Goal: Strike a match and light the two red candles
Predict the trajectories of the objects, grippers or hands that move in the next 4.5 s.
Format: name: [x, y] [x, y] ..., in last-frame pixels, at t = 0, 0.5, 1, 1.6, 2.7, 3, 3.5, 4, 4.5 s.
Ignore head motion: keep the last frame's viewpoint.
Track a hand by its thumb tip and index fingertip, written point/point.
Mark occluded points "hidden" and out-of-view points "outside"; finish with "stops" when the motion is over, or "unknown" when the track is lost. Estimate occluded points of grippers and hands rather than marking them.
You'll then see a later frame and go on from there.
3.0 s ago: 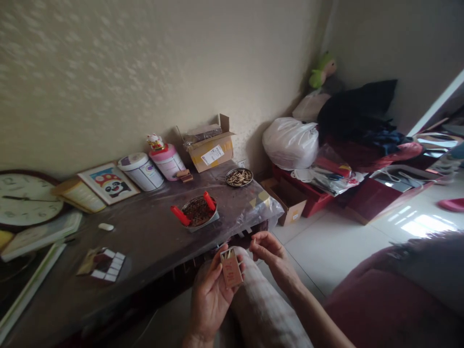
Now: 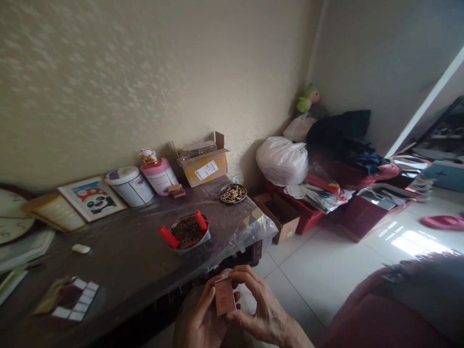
small brown matchbox: [225, 296] [230, 287] [228, 292] [222, 289] [222, 287] [222, 288] [223, 289] stops
wooden matchstick: hidden hidden hidden [247, 265] [229, 282] stops
left hand: [214, 292]/[215, 282] [216, 296]/[216, 275] [225, 305]/[220, 283] [214, 295]/[218, 280] [218, 294]/[218, 280] [219, 299]/[217, 280] stops
right hand: [227, 320]/[226, 282] [231, 306]/[231, 276] [231, 308]/[230, 279] [258, 259]/[256, 254] [236, 289]/[231, 291] [235, 292]/[230, 294] [237, 290]/[233, 291] [239, 292]/[234, 294] [241, 292]/[236, 295]

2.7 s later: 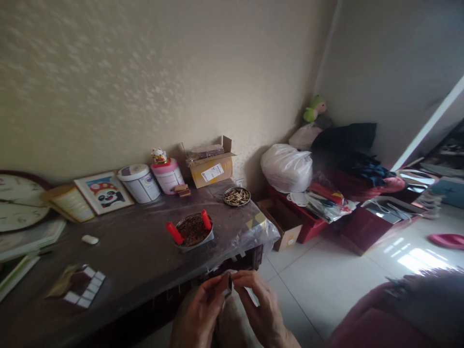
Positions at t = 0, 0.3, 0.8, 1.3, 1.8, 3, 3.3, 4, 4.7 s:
small brown matchbox: [225, 285] [224, 286] [225, 287] [226, 288] [228, 289] [225, 278] [218, 280] [219, 276] [189, 293]
wooden matchstick: [232, 280] [231, 282] [233, 281] [233, 281] [234, 282] [236, 258] [243, 245] [236, 254] [247, 227]
left hand: [221, 292]/[220, 279] [221, 296]/[220, 279] [222, 295]/[222, 282] [222, 293]/[224, 281] [224, 294]/[223, 282] [219, 283]/[221, 275] [212, 286]/[218, 277] [211, 281]/[215, 274] [181, 298]/[187, 289]
right hand: [238, 288]/[234, 290] [237, 291]/[233, 292] [240, 289]/[236, 289] [241, 291]/[236, 292] [243, 291]/[238, 293] [249, 263]/[242, 265] [254, 251]/[253, 253] [245, 258]/[238, 262] [253, 228]/[252, 230]

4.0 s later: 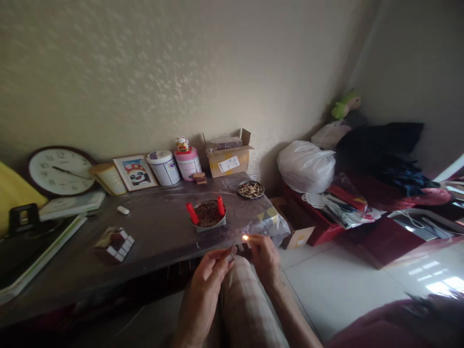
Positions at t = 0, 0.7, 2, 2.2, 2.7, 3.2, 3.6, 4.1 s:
small brown matchbox: [231, 253] [204, 262] [193, 264] [192, 264] stops
wooden matchstick: [247, 239] [261, 216] [232, 201] [229, 199] [224, 195] stops
left hand: [224, 256]/[227, 251] [198, 264]/[202, 260] [186, 268]/[190, 263] [184, 268]/[190, 264] [181, 269]/[186, 265] stops
right hand: [255, 244]/[249, 245] [267, 218]/[265, 220] [238, 202]/[240, 205] [235, 199]/[236, 202] [231, 195]/[231, 198] stops

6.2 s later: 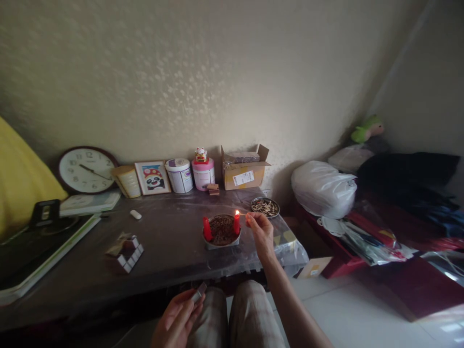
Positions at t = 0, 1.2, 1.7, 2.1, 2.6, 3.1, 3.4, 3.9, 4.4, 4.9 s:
small brown matchbox: [199, 293] [189, 295] stops
wooden matchstick: [242, 216] [209, 217] stops
left hand: [191, 296]/[195, 291] [178, 301]/[184, 295] stops
right hand: [248, 215]/[249, 218] [215, 220]/[215, 222] stops

